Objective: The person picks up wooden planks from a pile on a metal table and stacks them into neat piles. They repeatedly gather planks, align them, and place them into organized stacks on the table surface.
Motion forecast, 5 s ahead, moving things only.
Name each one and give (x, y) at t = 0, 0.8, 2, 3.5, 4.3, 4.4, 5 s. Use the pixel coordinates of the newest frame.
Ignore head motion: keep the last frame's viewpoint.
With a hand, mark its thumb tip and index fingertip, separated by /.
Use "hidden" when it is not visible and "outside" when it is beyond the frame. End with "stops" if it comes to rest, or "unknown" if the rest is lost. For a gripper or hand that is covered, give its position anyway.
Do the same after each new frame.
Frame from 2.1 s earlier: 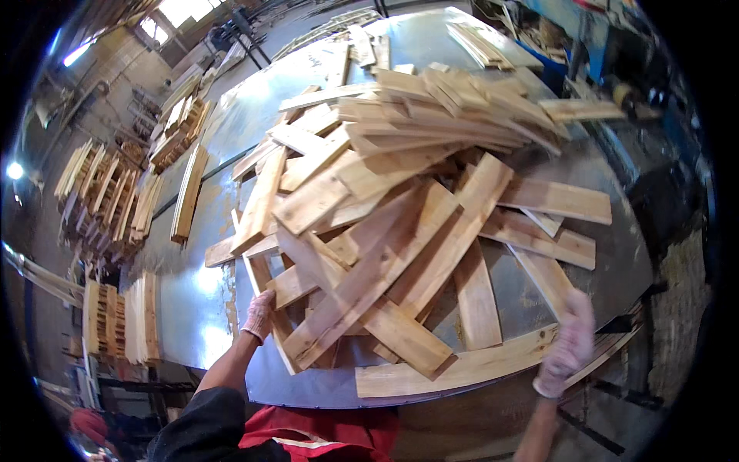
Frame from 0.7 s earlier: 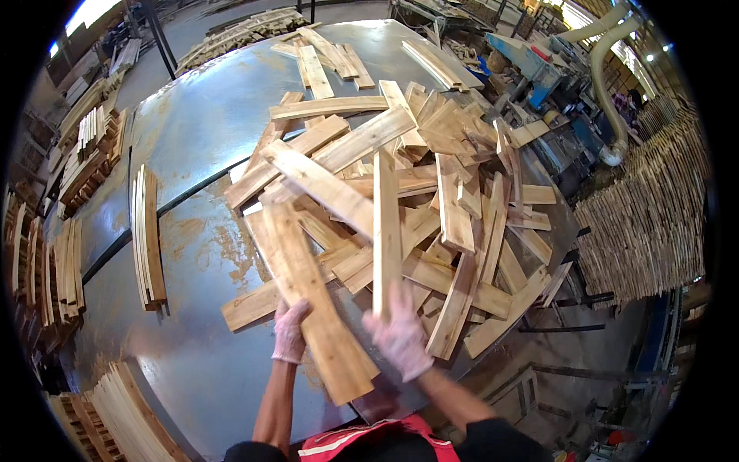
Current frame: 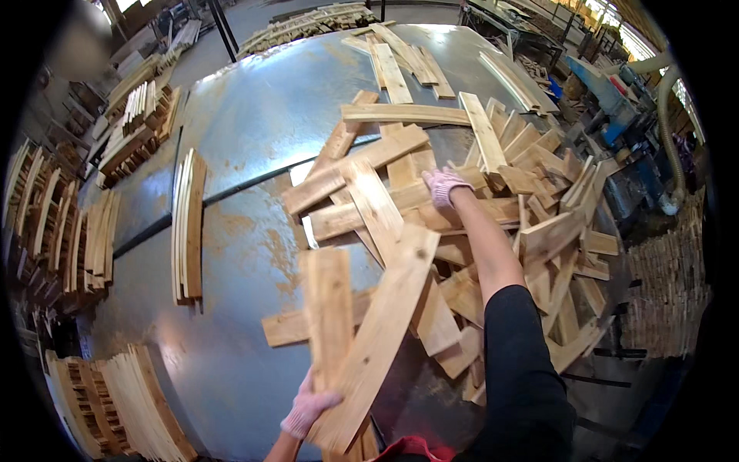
bundle of wooden planks: (329, 335) (275, 365) (275, 377) (276, 380) (276, 380) (276, 380) (288, 393)
pale wooden plank: (379, 219) (332, 299) (319, 374) hidden hidden hidden hidden
tan wooden plank: (352, 167) (352, 167) (352, 167) (367, 149) (331, 371) (278, 388) hidden
knotty wooden plank: hidden (473, 293) (473, 293) (460, 276) (381, 327) (376, 349) hidden
left hand: (331, 397)/(312, 363) (288, 387)/(258, 375) (279, 392)/(250, 385) (319, 199)/(306, 165) (330, 417)/(345, 407) (289, 429)/(302, 411) (264, 406)/(244, 391)
right hand: (438, 186)/(430, 168) (369, 340)/(369, 304) (316, 400)/(331, 371) (422, 339)/(431, 320) (374, 349)/(397, 320) (375, 359)/(390, 332) (499, 350)/(507, 340)

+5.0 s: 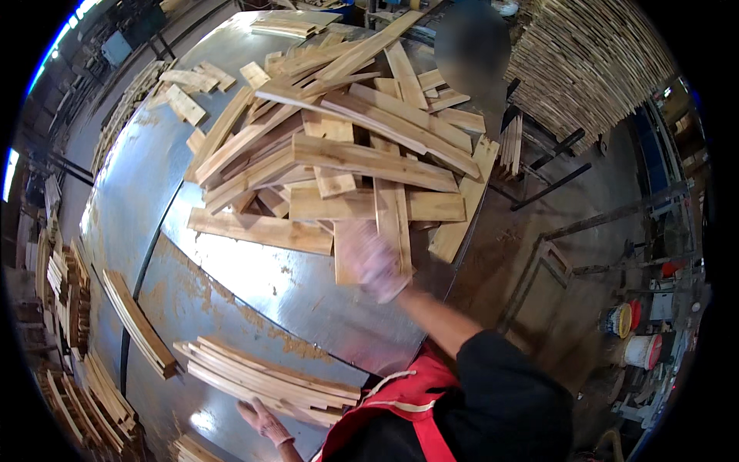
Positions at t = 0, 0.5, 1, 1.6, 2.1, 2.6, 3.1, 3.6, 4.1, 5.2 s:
knotty wooden plank: (375, 164) (347, 181) (329, 282) (256, 340) (138, 156) (149, 144) (149, 144) (149, 144) (149, 144) hidden
small bunch of wooden planks: hidden hidden (407, 138) (365, 167) (415, 212) (313, 250) (262, 348) hidden hidden hidden
short wooden plank: hidden hidden (258, 175) (258, 175) (258, 175) (215, 290) (221, 389) (121, 263) (126, 149) hidden
pale wooden plank: hidden hidden hidden hidden hidden hidden hidden (257, 232) (251, 182) hidden
left hand: (252, 400)/(236, 399) (406, 261)/(384, 226) (340, 386)/(307, 352) (276, 376)/(267, 371) (210, 233)/(183, 212) (177, 292)/(204, 282) (190, 403)/(210, 378) (93, 281)/(110, 267) (247, 276)/(232, 265) (298, 423)/(289, 424)
right hand: (373, 235)/(366, 222) (425, 214)/(424, 176) (432, 169)/(430, 137) (380, 226)/(407, 187) (426, 272)/(426, 262) (360, 309)/(347, 258) (293, 366)/(277, 345) (309, 346)/(307, 330) (228, 178)/(211, 161) (282, 319)/(280, 304)

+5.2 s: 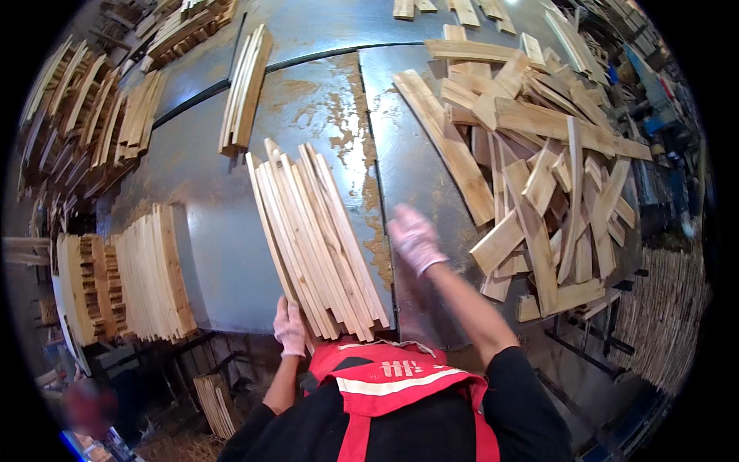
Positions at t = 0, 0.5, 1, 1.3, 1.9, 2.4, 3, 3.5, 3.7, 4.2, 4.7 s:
dark-grained wooden plank: hidden (338, 247) (365, 237) (358, 223) outside outside outside outside outside hidden hidden
tan wooden plank: hidden hidden hidden hidden (516, 86) (528, 79) (238, 256) hidden hidden hidden hidden
wide grainy wooden plank: (448, 144) (448, 144) (448, 144) (448, 144) (448, 144) (448, 144) (448, 144) (446, 140) (437, 146) (437, 192) (383, 193)
smooth reddish wooden plank: hidden hidden hidden hidden hidden hidden hidden hidden (546, 218) (533, 207) (433, 232)
left hand: (292, 304)/(280, 296) (307, 147)/(299, 138) (360, 210)/(323, 193) (353, 220)/(353, 218) (498, 122)/(494, 82) (459, 112)/(465, 83) (263, 323)/(257, 298) (281, 279)/(266, 266) (344, 216)/(333, 196) (431, 204)/(442, 208) (379, 220)/(385, 212)
right hand: (391, 224)/(399, 211) (348, 281)/(364, 248) (385, 256)/(378, 244) (389, 243)/(385, 244) (486, 215)/(512, 205) (595, 127)/(589, 126) (448, 296)/(456, 277) (439, 195)/(459, 167) (435, 193)/(444, 184) (541, 255)/(563, 235) (440, 227)/(424, 229)

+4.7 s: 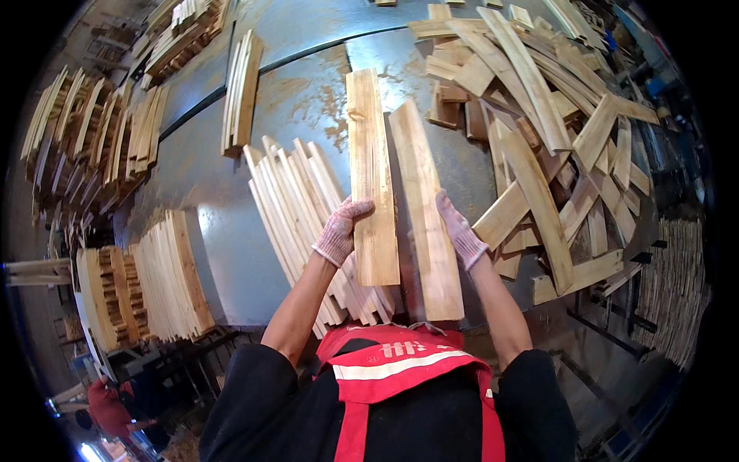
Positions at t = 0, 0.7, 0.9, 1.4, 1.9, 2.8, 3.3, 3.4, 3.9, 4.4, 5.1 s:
wide grainy wooden plank: (372, 176) (319, 224) (243, 147) (259, 89) (252, 80) stops
smooth reddish wooden plank: (427, 210) (397, 226) (397, 226) (400, 195) (390, 192) outside outside outside outside hidden hidden
few wooden planks: hidden hidden hidden hidden hidden (459, 23) (438, 30) (448, 50) (436, 111) (358, 143) (219, 246)
long pale wooden plank: hidden hidden hidden hidden hidden (545, 92) (491, 87) (488, 84) (522, 167) (522, 154) (370, 210)
left hand: (371, 203)/(377, 195) (305, 234)/(329, 232) (271, 189)/(273, 164) (266, 105)/(267, 102) (247, 99)/(238, 85) outside (414, 54)/(399, 53) (428, 87)/(399, 70) (435, 168)/(416, 149) (336, 166)/(393, 154) (264, 297)/(241, 268)
right hand: (435, 204)/(420, 209) (342, 174)/(315, 159) (286, 166)/(301, 154) (399, 266)/(429, 236) (389, 269)/(418, 236) (532, 154)/(566, 138) (517, 188)/(526, 166) (502, 193)/(512, 170) (498, 279)/(491, 255) (486, 194)/(535, 189) (384, 253)/(387, 215)

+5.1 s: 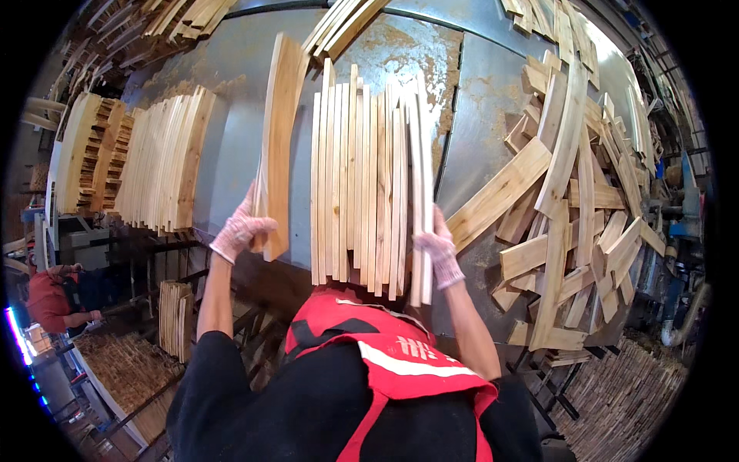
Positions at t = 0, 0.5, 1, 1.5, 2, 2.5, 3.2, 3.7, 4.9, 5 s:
bundle of wooden planks: (360, 185) (361, 191) (362, 194) (346, 169) (346, 169) (346, 169) (354, 187) (300, 85) (326, 197) (324, 196)
few wooden planks: (277, 144) (302, 165) hidden hidden hidden hidden hidden hidden hidden hidden
short pale wooden plank: hidden hidden hidden (411, 174) (417, 79) (351, 14) hidden hidden hidden hidden
left hand: (279, 223)/(264, 180) (303, 183)/(292, 162) (398, 118)/(396, 101) (382, 150)/(370, 123) (422, 134)/(391, 91) (350, 26)/(349, 18) (300, 155)/(305, 156) (203, 99)/(236, 83) (280, 205)/(276, 191) (279, 204)/(275, 190)
right hand: (417, 237)/(432, 203) (405, 270)/(424, 235) (408, 269)/(426, 254) (396, 219)/(416, 190) (428, 73)/(423, 68) (430, 203)/(452, 194) (406, 185)/(414, 175) (399, 144)/(418, 113) (362, 228)/(384, 216) (359, 227)/(380, 216)

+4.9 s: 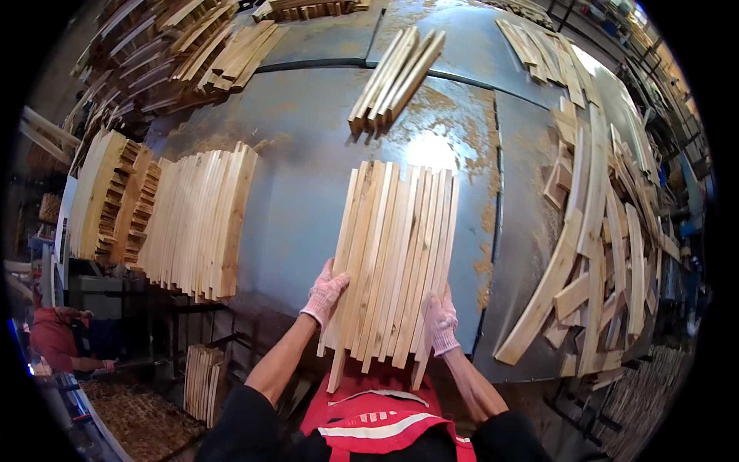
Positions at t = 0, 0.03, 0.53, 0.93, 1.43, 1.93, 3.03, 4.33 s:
bundle of wooden planks: (390, 263) (388, 262) (286, 226) (286, 228) (286, 228) (286, 228) (292, 228) (283, 220)
brown wooden plank: hidden hidden hidden (256, 215) (246, 219) (213, 221) (279, 202) hidden
short tan wooden plank: hidden hidden hidden hidden hidden hidden (408, 62) (441, 83)
left hand: (344, 273)/(334, 257) (342, 271)/(333, 256) (251, 246)/(235, 235) (238, 307)/(227, 309) (240, 312)/(228, 309) (221, 313)/(215, 306) (292, 172)/(282, 144) (435, 85)/(426, 81)
right hand: (427, 292)/(443, 279) (425, 292)/(441, 279) (318, 276)/(327, 252) (280, 152)/(283, 140) (251, 135)/(252, 136) (210, 238)/(216, 227) (340, 242)/(333, 244) (478, 204)/(484, 202)

